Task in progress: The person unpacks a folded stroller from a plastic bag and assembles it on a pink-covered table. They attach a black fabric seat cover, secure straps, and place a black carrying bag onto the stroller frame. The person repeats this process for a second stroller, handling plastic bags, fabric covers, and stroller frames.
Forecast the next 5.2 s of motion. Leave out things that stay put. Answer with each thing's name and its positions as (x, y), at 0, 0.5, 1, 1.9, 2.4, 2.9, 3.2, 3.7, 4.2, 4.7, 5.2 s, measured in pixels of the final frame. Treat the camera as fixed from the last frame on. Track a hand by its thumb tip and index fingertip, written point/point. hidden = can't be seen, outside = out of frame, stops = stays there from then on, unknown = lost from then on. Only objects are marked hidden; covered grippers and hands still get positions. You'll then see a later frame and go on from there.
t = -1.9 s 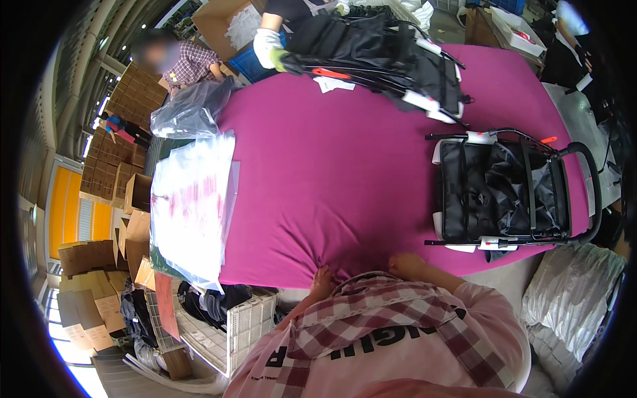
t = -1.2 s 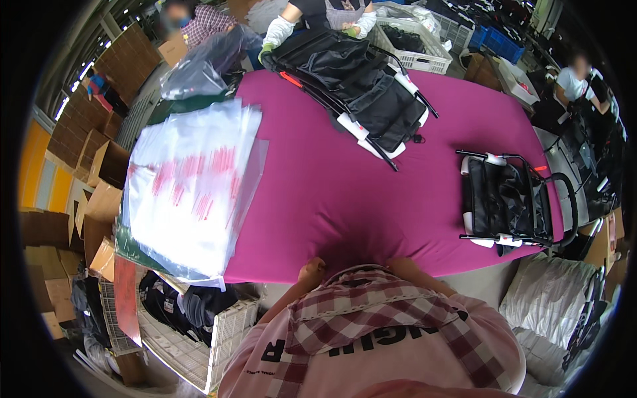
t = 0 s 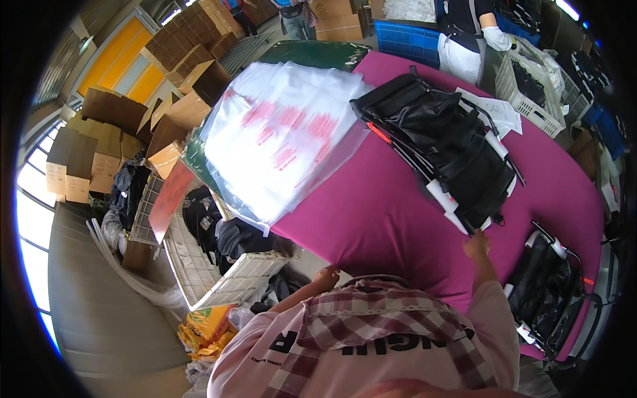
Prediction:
folded black stroller frame: (443, 149) (416, 178) (411, 180) (387, 177) (390, 181) (391, 189) (386, 186) (406, 180) (488, 167) (419, 197) (424, 202)
left hand: (336, 274)/(338, 271) (349, 231)/(346, 231) (364, 250)/(358, 258) (341, 176)/(338, 166) (330, 206)/(323, 195) (325, 220)/(318, 207) (321, 224)/(309, 214) (325, 216)/(324, 206) (363, 81)/(360, 57) (313, 197)/(317, 188) (319, 218)/(323, 211)
right hand: (462, 243)/(473, 232) (452, 254)/(460, 248) (455, 251)/(460, 254) (433, 251)/(447, 251) (416, 245)/(427, 249) (454, 240)/(452, 237) (449, 188)/(442, 193) (464, 194)/(458, 203) (451, 242)/(450, 227) (386, 268)/(393, 272) (375, 277)/(389, 286)

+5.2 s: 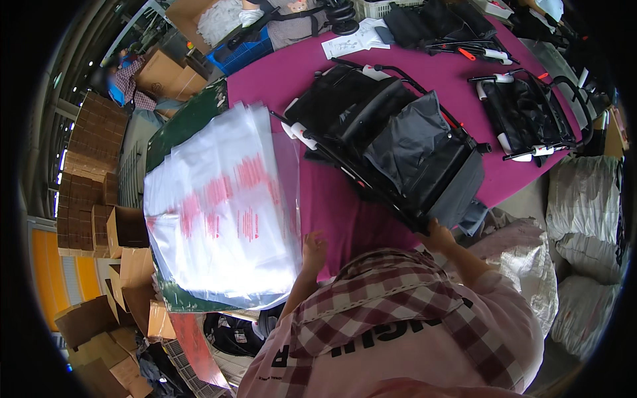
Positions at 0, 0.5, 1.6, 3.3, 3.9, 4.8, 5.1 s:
folded black stroller frame: (390, 144) (349, 155) (333, 138) (320, 108) stops
black fabric stroller canopy: (274, 325) (274, 325) (274, 325) (274, 325) (274, 325) (269, 327) (224, 353)
left hand: (324, 241)/(320, 233) (319, 229)/(312, 227) (301, 204)/(310, 208) (300, 266)/(288, 260) (348, 352)/(345, 354) (288, 326)/(291, 328) (232, 355)/(235, 351)
right hand: (412, 234)/(427, 229) (410, 194)/(416, 177) (396, 162)/(396, 170) (416, 221)/(415, 217) (284, 275)/(281, 274) (290, 288)/(271, 280) (298, 297)/(287, 290)

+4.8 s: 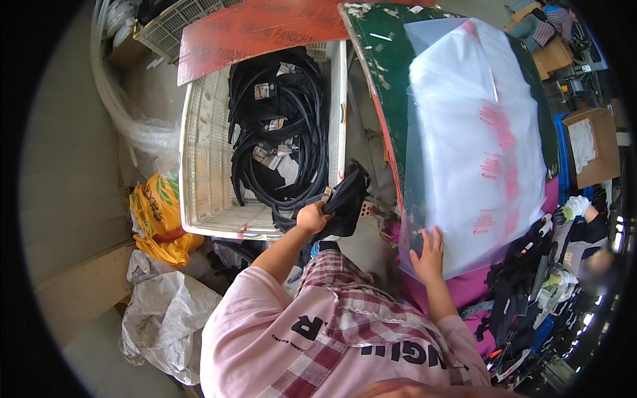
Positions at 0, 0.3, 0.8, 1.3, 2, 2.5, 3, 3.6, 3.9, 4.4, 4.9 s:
black fabric stroller canopy: (343, 202) (365, 200) (565, 342) (514, 330) (521, 340) (514, 310) (502, 287) (519, 291) stops
white woven sack: outside outside outside outside outside outside outside outside outside outside (345, 395)
left hand: (334, 215)/(324, 210) (333, 187)/(332, 180) (518, 362)/(537, 332) (497, 317)/(503, 302) (542, 303)/(558, 267) (533, 280)/(534, 263) (519, 263)/(526, 253) (450, 333)/(458, 335) (419, 309)/(427, 309) (423, 330)/(430, 328) (412, 349)/(416, 347)
right hand: (412, 253)/(424, 231) (407, 268)/(416, 255) (465, 317)/(457, 303) (483, 357)/(488, 350) (504, 352)/(511, 351) (511, 330)/(511, 324) (503, 300)/(513, 294) (403, 371)/(407, 372) (339, 388)/(335, 385) outside (334, 359)/(327, 359)

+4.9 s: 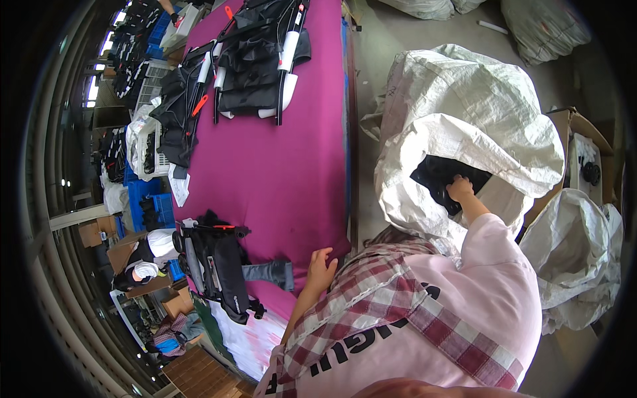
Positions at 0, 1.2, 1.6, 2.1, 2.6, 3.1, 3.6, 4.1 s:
black double wheel assembly: hidden hidden hidden hidden (466, 176) (322, 260) (276, 269) (194, 225)
black double wheel assembly: hidden hidden hidden hidden hidden (303, 293) (279, 310) (267, 306)
left hand: (335, 261)/(330, 249) (349, 279)/(344, 269) (350, 278)/(345, 269) (347, 282)/(342, 274) (346, 272)/(341, 263) (284, 311)/(284, 290) (284, 319)/(281, 314) (270, 298)/(264, 291)
right hand: (447, 187)/(456, 178) (444, 186)/(455, 176) (451, 182)/(463, 173) (449, 196)/(455, 183) (482, 181)/(492, 168) (321, 274)/(310, 251) (257, 268)/(261, 274) (193, 222)/(193, 218)

